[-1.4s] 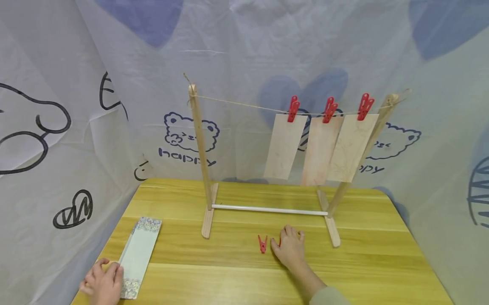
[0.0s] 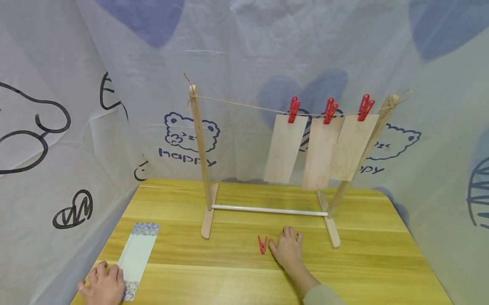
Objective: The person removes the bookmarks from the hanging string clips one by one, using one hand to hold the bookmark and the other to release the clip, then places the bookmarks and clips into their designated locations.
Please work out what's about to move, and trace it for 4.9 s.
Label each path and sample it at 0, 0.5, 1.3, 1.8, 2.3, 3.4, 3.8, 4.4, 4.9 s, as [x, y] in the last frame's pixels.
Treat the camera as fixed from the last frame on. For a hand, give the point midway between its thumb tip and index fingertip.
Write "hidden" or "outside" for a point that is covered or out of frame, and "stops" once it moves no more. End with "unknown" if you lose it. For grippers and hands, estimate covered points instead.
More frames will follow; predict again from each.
left hand: [122, 267] [124, 265] [126, 266] [126, 266] [128, 260] [181, 216] [198, 201] [216, 182] [229, 173]
right hand: [273, 234] [272, 234] [271, 233] [271, 231] [274, 229] [288, 206] [295, 190] [302, 171] [305, 149]

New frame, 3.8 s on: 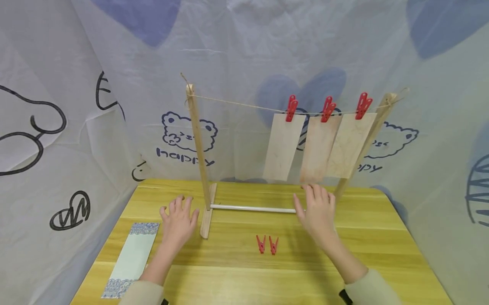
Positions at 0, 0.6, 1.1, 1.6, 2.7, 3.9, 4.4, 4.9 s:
left hand: [197, 201] [214, 182] [227, 172] [237, 163] [260, 158] [265, 162] stops
right hand: [294, 189] [300, 170] [303, 148] [302, 128] [290, 107] stops

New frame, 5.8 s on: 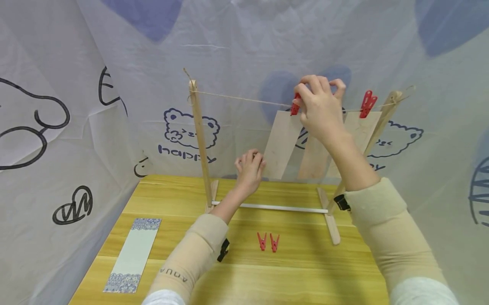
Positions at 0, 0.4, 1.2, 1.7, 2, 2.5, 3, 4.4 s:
pale cream bookmark: [281, 145] [280, 145] [276, 145] [270, 148] [266, 150] [258, 157] [249, 161] [224, 180]
red clothespin: [296, 104] [296, 101] [301, 99] [306, 110] [309, 117] [310, 130] [310, 141] [307, 165]
left hand: [262, 161] [261, 161] [257, 162] [252, 165] [248, 167] [240, 173] [232, 177] [211, 195]
right hand: [292, 98] [293, 93] [299, 92] [303, 103] [306, 111] [306, 126] [306, 137] [303, 163]

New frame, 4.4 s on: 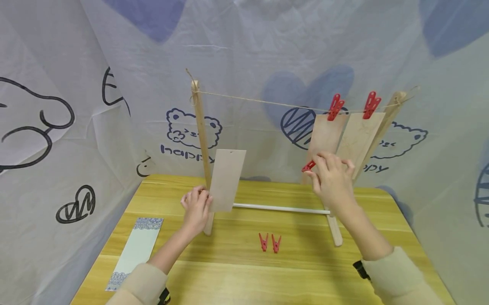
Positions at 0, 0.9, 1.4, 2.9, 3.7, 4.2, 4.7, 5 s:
pale cream bookmark: [226, 180] [205, 193] [190, 201] [155, 228] [145, 241] [143, 248] [141, 251] [142, 253]
red clothespin: [309, 166] [306, 183] [304, 192] [297, 225] [295, 238] [291, 243] [288, 248] hidden
left hand: [213, 195] [194, 208] [184, 215] [150, 239] [137, 248] [135, 254] [133, 257] [133, 259]
right hand: [305, 164] [301, 180] [298, 189] [292, 214] [290, 227] [288, 230] stops

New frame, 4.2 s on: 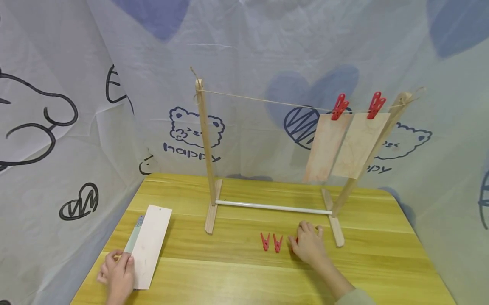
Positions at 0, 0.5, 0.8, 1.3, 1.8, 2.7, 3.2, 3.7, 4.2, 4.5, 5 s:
left hand: [137, 253] [135, 255] [135, 257] [135, 256] [137, 255] [140, 256] [140, 256] [139, 252] [156, 236] [168, 225] [196, 209]
right hand: [289, 230] [288, 230] [287, 230] [287, 230] [288, 229] [286, 230] [286, 230] [289, 225] [296, 218] [303, 209] [312, 191]

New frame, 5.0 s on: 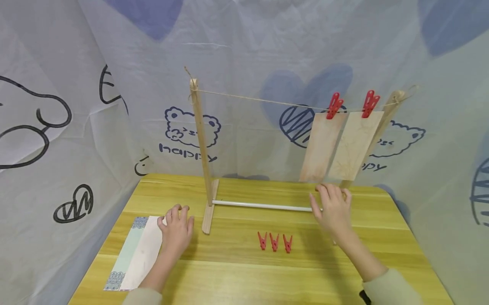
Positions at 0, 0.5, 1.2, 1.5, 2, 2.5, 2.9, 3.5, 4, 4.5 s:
left hand: [192, 209] [216, 193] [247, 176] [260, 173] [275, 167] [289, 164] [294, 163] [300, 163] stops
right hand: [308, 190] [317, 173] [327, 146] [330, 133] [334, 118] [334, 104] [332, 102] stops

